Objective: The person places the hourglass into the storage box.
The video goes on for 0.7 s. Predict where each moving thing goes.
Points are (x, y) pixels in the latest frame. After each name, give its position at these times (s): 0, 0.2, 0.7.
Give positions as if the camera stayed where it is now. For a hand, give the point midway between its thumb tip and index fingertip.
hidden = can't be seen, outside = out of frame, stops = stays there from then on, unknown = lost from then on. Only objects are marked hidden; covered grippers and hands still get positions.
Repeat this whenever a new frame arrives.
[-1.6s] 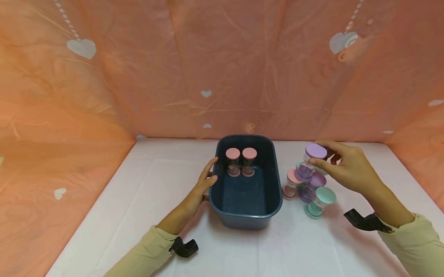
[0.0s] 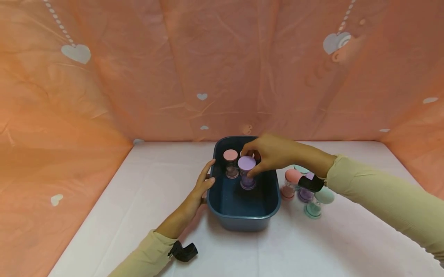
purple hourglass: (247, 172) (244, 175) (237, 180)
right hand: (243, 168) (239, 172) (232, 176)

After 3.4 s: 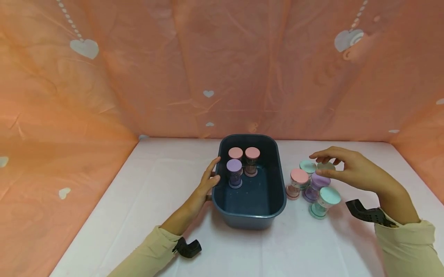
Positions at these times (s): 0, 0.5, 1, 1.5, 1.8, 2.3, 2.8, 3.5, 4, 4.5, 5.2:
mint green hourglass: (324, 170) (324, 170) (324, 170) (324, 170) (324, 170) (322, 166) (322, 168) (330, 168) (337, 158) (339, 162) (326, 161)
right hand: (312, 165) (314, 166) (319, 163) (320, 169) (318, 169) (317, 166) (318, 167) (326, 165) (336, 152) (337, 154) (322, 156)

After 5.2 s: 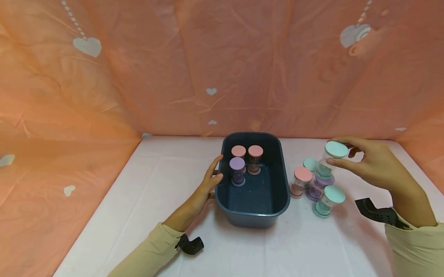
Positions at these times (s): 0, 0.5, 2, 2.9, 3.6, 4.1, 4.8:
mint green hourglass: (330, 160) (324, 156) (312, 147) (262, 179) (257, 186) (256, 180) (252, 175)
right hand: (327, 154) (321, 151) (305, 144) (256, 176) (252, 181) (253, 176) (247, 173)

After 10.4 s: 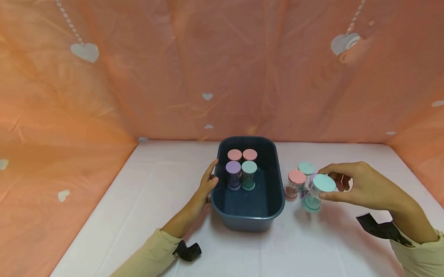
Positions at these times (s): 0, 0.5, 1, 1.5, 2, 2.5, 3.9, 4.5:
mint green hourglass: (318, 193) (331, 173) (335, 169) (330, 166) (327, 162) (310, 153) (265, 165) (254, 177)
right hand: (318, 190) (332, 168) (333, 164) (329, 160) (326, 157) (309, 150) (261, 162) (250, 174)

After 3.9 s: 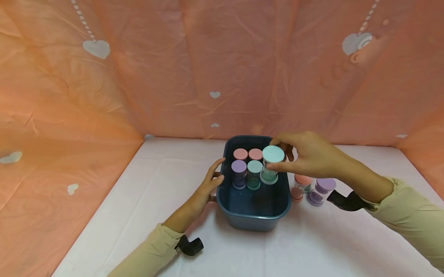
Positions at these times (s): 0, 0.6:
mint green hourglass: (271, 165) (259, 176)
right hand: (268, 162) (256, 174)

